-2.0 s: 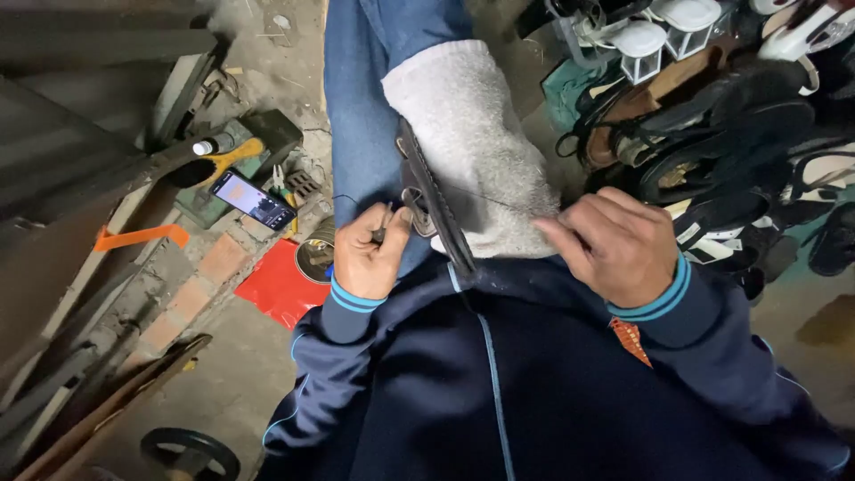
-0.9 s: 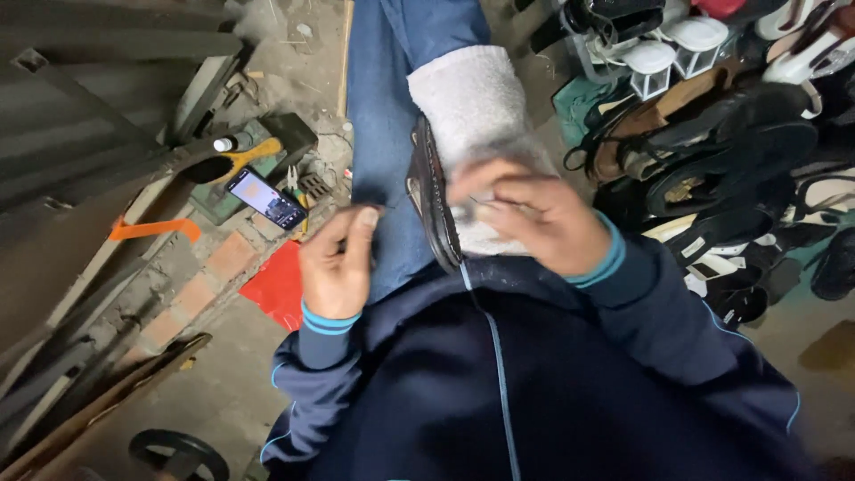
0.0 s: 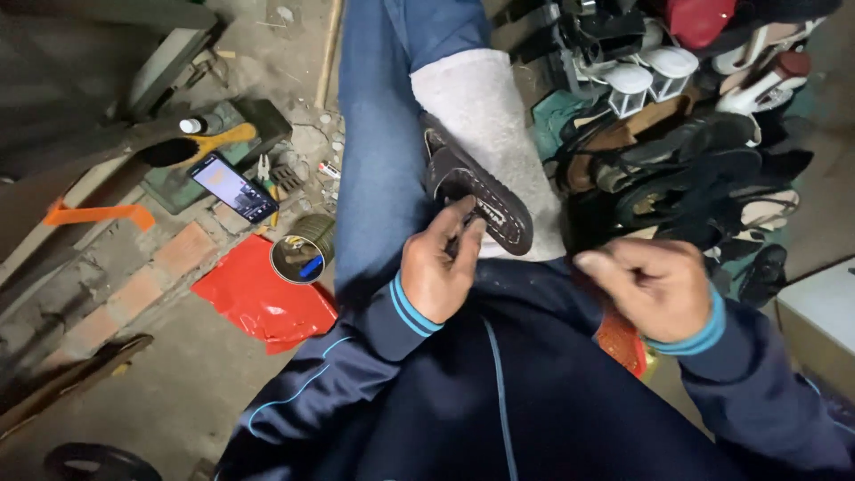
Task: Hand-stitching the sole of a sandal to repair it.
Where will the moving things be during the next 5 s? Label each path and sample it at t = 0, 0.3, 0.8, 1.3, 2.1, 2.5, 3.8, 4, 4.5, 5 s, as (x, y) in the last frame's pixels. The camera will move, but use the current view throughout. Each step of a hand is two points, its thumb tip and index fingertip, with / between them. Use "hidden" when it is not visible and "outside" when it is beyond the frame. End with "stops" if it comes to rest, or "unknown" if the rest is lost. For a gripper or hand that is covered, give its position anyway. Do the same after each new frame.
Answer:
dark brown sandal: (474, 190) (487, 194) (510, 178) (527, 184) (524, 183) (524, 183) (483, 224) (478, 225) (478, 233) (432, 232)
stitching awl: (461, 230) (464, 238) (471, 233) (324, 209) (496, 231) (499, 230) (476, 234) (480, 232) (475, 253) (396, 260)
thin dark thread: (554, 257) (589, 264) (562, 170) (562, 170) (562, 170) (562, 170) (562, 170) hidden hidden hidden
left hand: (479, 230)/(474, 205) (481, 232)/(483, 210) (467, 227)/(480, 219) (343, 219)/(333, 194) (503, 236)/(526, 202) (503, 238)/(528, 203) (463, 236)/(501, 217) (477, 235)/(506, 219) (483, 249)/(504, 242) (409, 243)/(432, 243)
right hand: (586, 261)/(610, 287) (641, 279)/(653, 310) (530, 206)/(534, 192) (574, 207)/(560, 227) (570, 208)/(557, 205) (568, 209)/(558, 205) (507, 268)/(512, 223) (504, 268)/(513, 223) (503, 281)/(515, 229) (526, 288)/(526, 234)

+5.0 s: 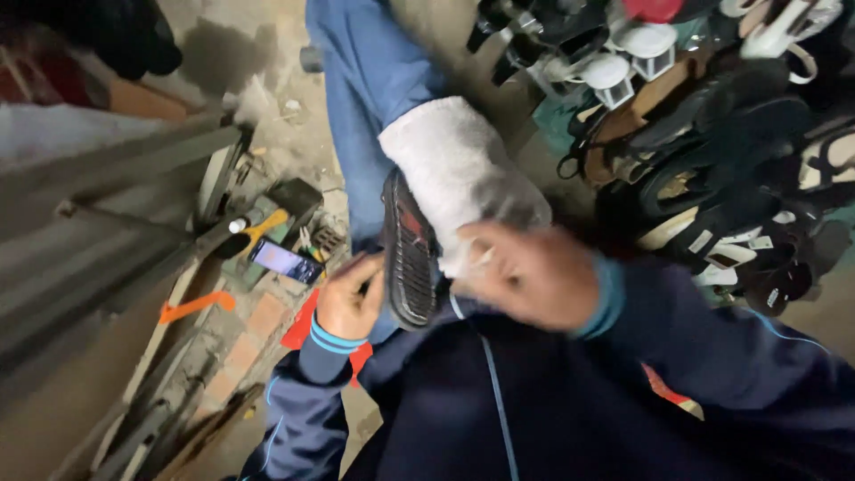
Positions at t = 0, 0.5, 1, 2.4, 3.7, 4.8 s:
dark brown sandal: (407, 249) (399, 281) stops
thin dark thread: hidden (467, 238) (413, 185) (404, 219) (474, 222) (438, 224)
left hand: (379, 265)/(400, 260) (334, 280)/(341, 260) (327, 211)/(347, 193) (383, 240)/(383, 236) (429, 264)/(438, 257) (418, 256)/(417, 251)
right hand: (472, 282)/(456, 232) (536, 213)/(509, 219) (529, 188)/(491, 162) (458, 224)/(434, 227) (516, 241)/(502, 239) (448, 273)/(425, 198)

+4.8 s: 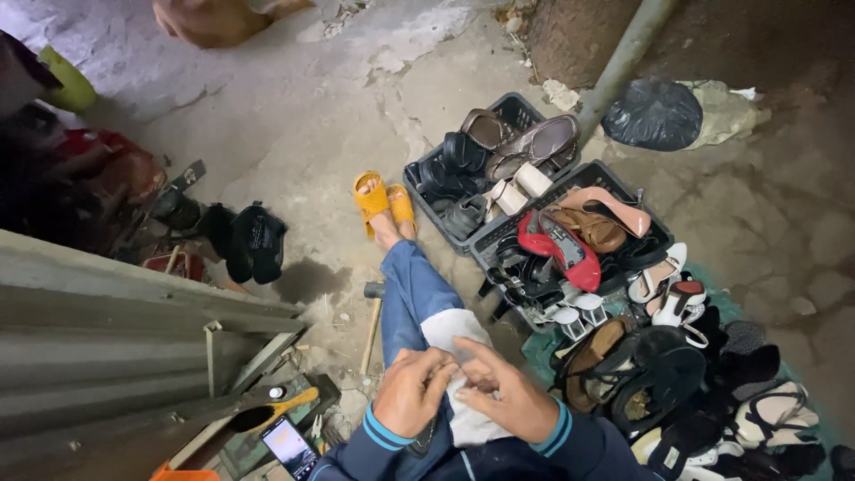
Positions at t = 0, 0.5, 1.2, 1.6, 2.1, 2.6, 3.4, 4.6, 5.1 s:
dark brown sandal: (425, 430) (425, 430) (427, 401) (435, 399) (438, 391) (458, 397) (443, 396) (425, 416) (423, 392)
stitching awl: hidden hidden hidden hidden (415, 403) (445, 396) hidden hidden hidden
thin dark thread: (458, 366) (459, 365) hidden hidden hidden (471, 382) hidden (361, 388) (376, 384)
left hand: (451, 372)/(451, 370) (449, 373)/(447, 375) (404, 422)/(407, 414) (420, 419)/(424, 408) (424, 405)/(425, 397) (445, 402)/(451, 404) (409, 418)/(392, 442) (361, 420)/(378, 445) (396, 422)/(394, 437)
right hand: (464, 398)/(454, 344) (482, 368)/(461, 366) (444, 391)/(434, 387) (450, 393)/(444, 386) (466, 393)/(446, 369) (488, 387)/(479, 386) (461, 391)/(450, 369) (387, 391)/(392, 391) (409, 428)/(408, 374)

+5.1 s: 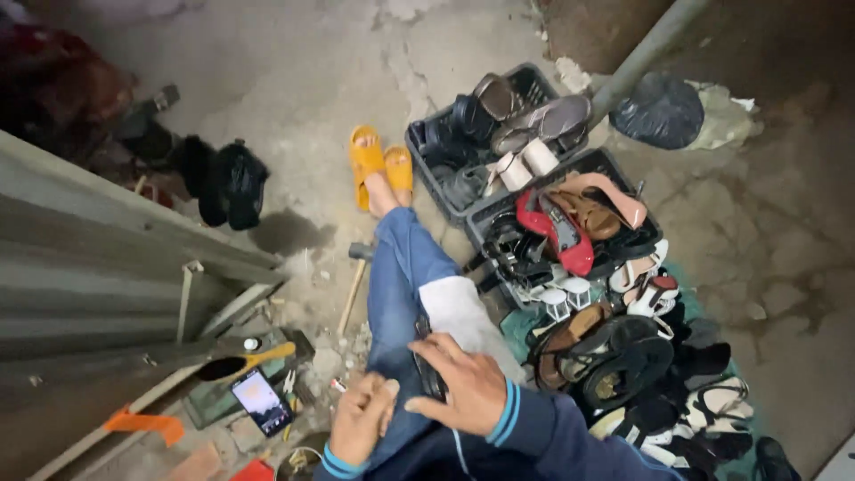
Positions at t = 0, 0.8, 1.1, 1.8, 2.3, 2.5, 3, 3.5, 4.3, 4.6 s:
dark brown sandal: (427, 363) (431, 367) (431, 367) (449, 365) (453, 356) (449, 356) (453, 354) (449, 352) (447, 354) (446, 360)
stitching awl: hidden hidden hidden (388, 368) (432, 381) (433, 384) (436, 391) (434, 377) (349, 408) (435, 404)
thin dark thread: (378, 351) (396, 347) (471, 373) (416, 352) (400, 354) (394, 354) (377, 355) (377, 355) (383, 375) (376, 379)
left hand: (390, 390)/(387, 405) (368, 389)/(366, 391) (410, 383)/(407, 386) (404, 367)/(402, 350) (434, 389)/(440, 362) (434, 391)/(439, 359) (438, 386)/(446, 360) (431, 372)/(436, 365) (374, 389)/(362, 364) (436, 397)/(448, 385)
right hand: (413, 399)/(415, 344) (478, 374)/(461, 373) (530, 381)/(523, 395) (455, 390)/(461, 348) (473, 370)/(474, 354) (477, 365)/(471, 354) (483, 350)/(480, 369) (478, 358)/(476, 364) (467, 366)/(463, 359) (501, 362)/(481, 357)

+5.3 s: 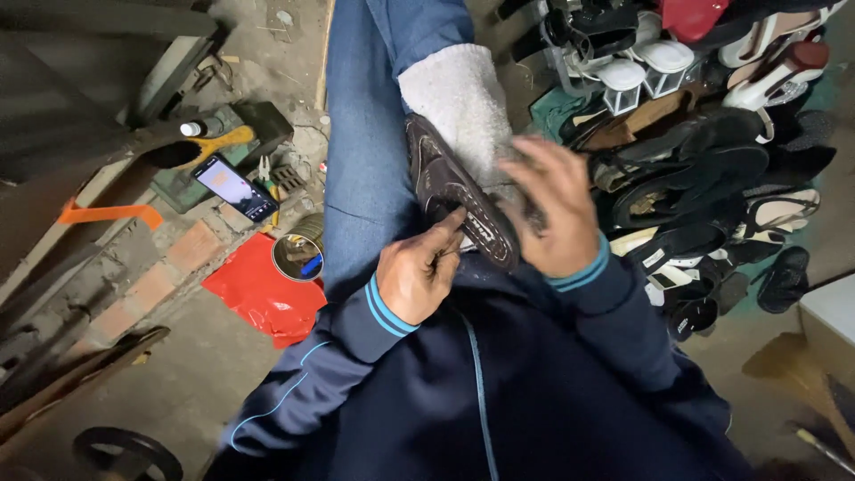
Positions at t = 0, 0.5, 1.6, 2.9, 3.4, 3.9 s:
dark brown sandal: (458, 191) (458, 187) (485, 177) (484, 179) (470, 191) (464, 211)
stitching awl: (442, 250) (446, 247) (383, 232) (468, 230) (445, 225) (457, 236)
left hand: (452, 243)/(465, 213) (459, 241)/(467, 205) (400, 228)/(405, 190) (476, 234)/(496, 203) (443, 245)/(463, 212) (444, 241)/(478, 220)
right hand: (499, 193)/(497, 163) (578, 221)/(532, 189) (564, 174)/(540, 217) (526, 202)/(519, 192) (483, 230)/(496, 204) (477, 251)/(489, 219)

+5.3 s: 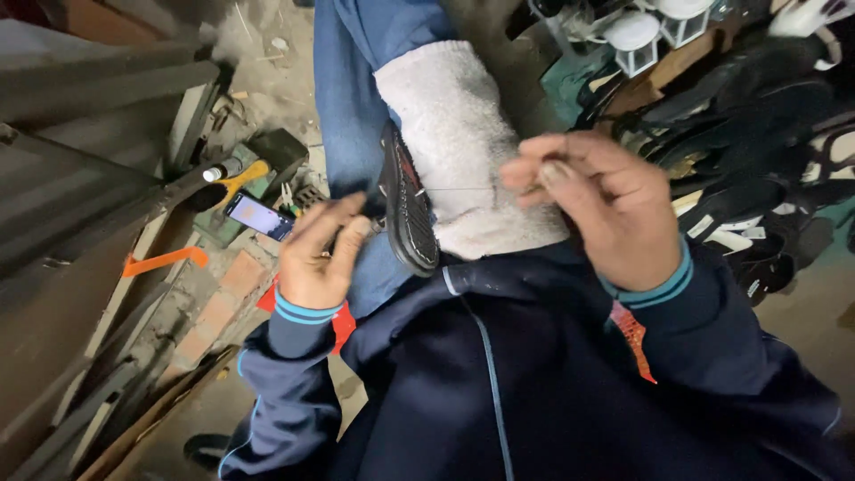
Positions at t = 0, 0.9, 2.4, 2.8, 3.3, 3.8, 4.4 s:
stitching awl: (373, 226) hidden hidden hidden (379, 224) (379, 221) (359, 250)
thin dark thread: (468, 188) (478, 175) (448, 202) (427, 190) (426, 197) (429, 198) hidden
left hand: (366, 226)/(362, 202) (388, 145)/(399, 145) (434, 188)/(436, 189) (362, 199)/(364, 187) (391, 220)/(393, 213) (383, 215)/(399, 219) (377, 246)/(366, 256)
right hand: (548, 173)/(528, 144) (566, 191)/(549, 184) (475, 226)/(460, 228) (450, 189)/(431, 183) (439, 203)/(423, 190) (448, 200)/(424, 173) (435, 214)/(414, 171)

